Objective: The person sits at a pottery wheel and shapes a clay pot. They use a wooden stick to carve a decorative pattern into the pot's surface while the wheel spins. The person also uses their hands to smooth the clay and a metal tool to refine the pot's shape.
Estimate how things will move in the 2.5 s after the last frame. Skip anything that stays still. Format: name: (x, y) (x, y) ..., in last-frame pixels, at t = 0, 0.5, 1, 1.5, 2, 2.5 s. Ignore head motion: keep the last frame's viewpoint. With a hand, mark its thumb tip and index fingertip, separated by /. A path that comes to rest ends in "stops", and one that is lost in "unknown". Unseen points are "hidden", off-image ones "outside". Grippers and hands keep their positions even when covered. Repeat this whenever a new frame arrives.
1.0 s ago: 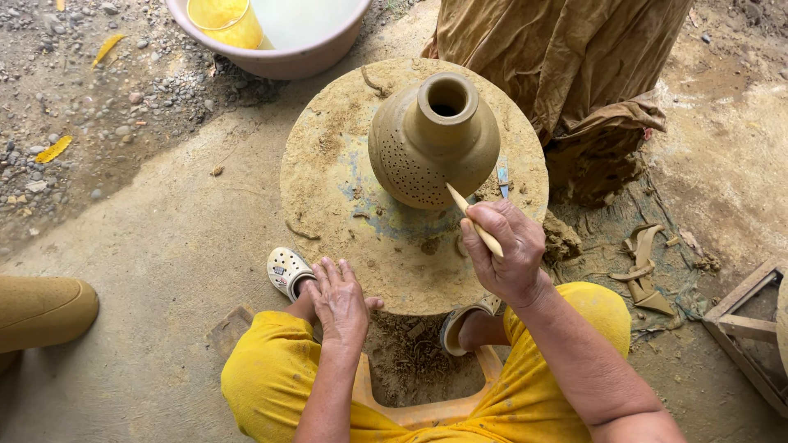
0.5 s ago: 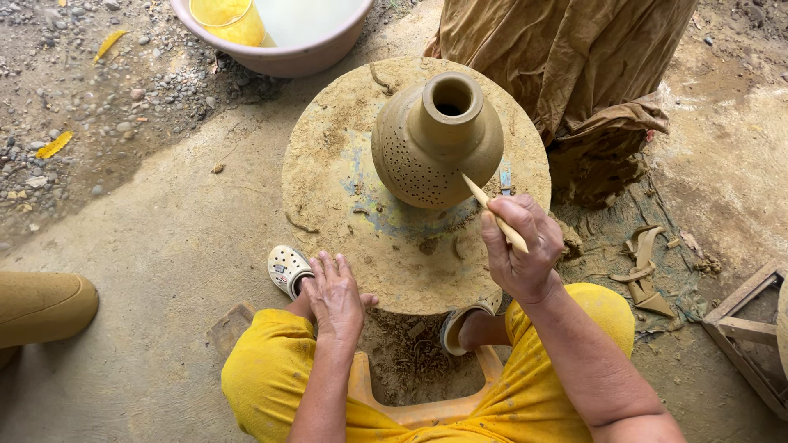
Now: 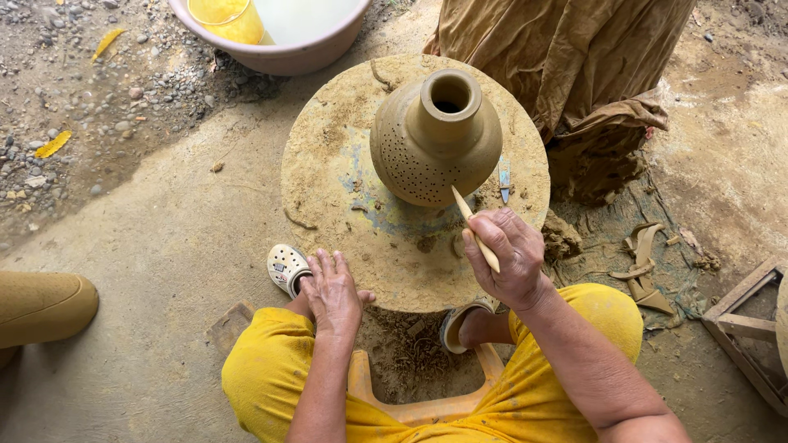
pointed wooden carving stick: (475, 229) (468, 246) (482, 253) (497, 231) stops
left hand: (374, 301)/(337, 260) (373, 301)/(334, 258) (380, 307)/(341, 271) (382, 315)/(351, 296) (381, 306)/(338, 268) (383, 311)/(340, 271)
right hand: (468, 228)/(474, 224) (459, 249)/(464, 244) (471, 247)/(476, 244) (489, 232)/(492, 230) (483, 227)/(490, 222) (481, 219)/(487, 217)

